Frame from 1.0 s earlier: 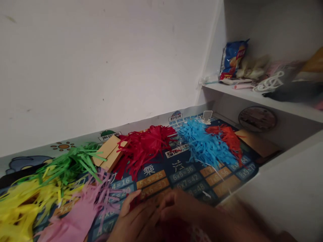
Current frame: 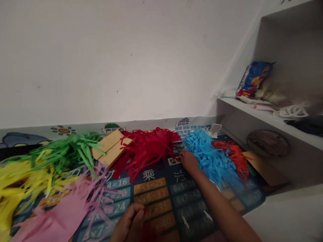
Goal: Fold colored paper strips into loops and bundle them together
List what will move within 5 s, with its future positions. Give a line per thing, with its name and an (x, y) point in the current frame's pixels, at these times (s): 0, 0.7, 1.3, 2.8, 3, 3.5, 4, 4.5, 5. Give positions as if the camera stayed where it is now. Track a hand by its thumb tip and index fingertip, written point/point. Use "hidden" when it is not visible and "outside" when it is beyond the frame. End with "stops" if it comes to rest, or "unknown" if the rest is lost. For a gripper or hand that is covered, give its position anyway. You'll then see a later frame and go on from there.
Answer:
red fringed paper strip: (146, 226) (153, 241) (155, 240) outside outside outside (148, 241) outside outside
left hand: (144, 204)/(145, 215) (150, 215)/(155, 217) (153, 217)/(157, 220) (157, 230)/(159, 226) (154, 226)/(156, 223) (156, 228)/(161, 231) (159, 230)/(161, 234) (155, 224)/(152, 220) (150, 233)/(146, 229)
right hand: (181, 154)/(180, 155) (157, 219)/(152, 217) (159, 217)/(157, 219) (162, 223)/(160, 224) (163, 221)/(162, 221) (166, 224)/(164, 223) (199, 183)/(198, 181) (207, 190)/(204, 187) (158, 226)/(156, 235)

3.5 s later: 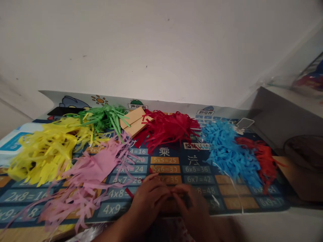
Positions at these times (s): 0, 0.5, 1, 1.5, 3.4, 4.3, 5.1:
red fringed paper strip: (170, 204) (160, 198) (160, 205) (158, 210) hidden hidden hidden
pink fringed paper strip: (97, 167) (97, 167) (97, 167) (97, 167) (97, 162) (65, 152) (154, 168)
left hand: (169, 192)/(172, 194) (170, 194)/(171, 198) (168, 188)/(165, 185) (164, 192)/(161, 189) (106, 168)/(101, 173) (42, 137)/(46, 137) (147, 177)/(157, 167)
right hand: (177, 192)/(176, 190) (213, 171)/(211, 169) (221, 178)/(218, 175) (170, 191)/(167, 196) (185, 168)/(184, 160) (92, 195)/(100, 172) unknown

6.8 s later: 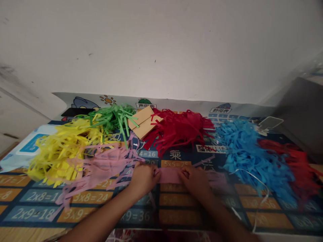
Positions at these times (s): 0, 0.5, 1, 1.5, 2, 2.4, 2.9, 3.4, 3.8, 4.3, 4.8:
left hand: (158, 171)/(155, 176) (163, 185)/(162, 182) (159, 177)/(164, 176) (158, 169)/(154, 175) (157, 167)/(157, 170) (163, 176)/(162, 172) (158, 172)/(158, 174) (157, 168)/(155, 173) (163, 175)/(165, 175) (162, 172)/(163, 175) (160, 169)/(157, 172)
right hand: (180, 171)/(181, 174) (182, 184)/(176, 182) (178, 184)/(178, 177) (181, 169)/(184, 172) (182, 169)/(185, 169) (179, 172)/(180, 173) (182, 172)/(183, 172) (181, 168)/(184, 170) (178, 173)/(178, 174) (176, 172)/(178, 173) (181, 170)/(182, 171)

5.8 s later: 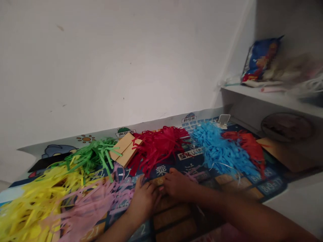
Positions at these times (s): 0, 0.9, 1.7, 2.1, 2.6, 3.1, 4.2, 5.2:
pink fringed paper strip: (162, 188) (172, 227) (152, 220) (161, 238) (162, 237) (161, 232) (159, 230) (167, 238)
left hand: (159, 191)/(161, 193) (167, 210)/(172, 211) (155, 196)/(158, 197) (164, 206)/(167, 209) (166, 213)/(169, 215) (165, 213)/(166, 212) (165, 219)/(171, 220) (168, 207)/(168, 222)
right hand: (165, 189)/(167, 190) (170, 207)/(173, 208) (195, 162)/(193, 162) (169, 208)/(169, 206) (170, 211)/(171, 210) (170, 211)/(169, 209) (172, 216)/(171, 221) (218, 162)/(218, 168)

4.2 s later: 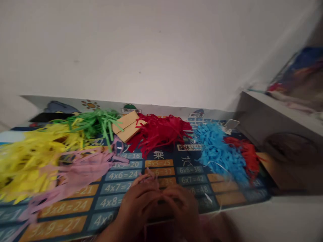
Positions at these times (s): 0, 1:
pink fringed paper strip: (153, 202) (159, 210)
left hand: (160, 195)/(166, 197) (165, 186)/(161, 198)
right hand: (167, 194)/(165, 198) (218, 162)/(215, 167)

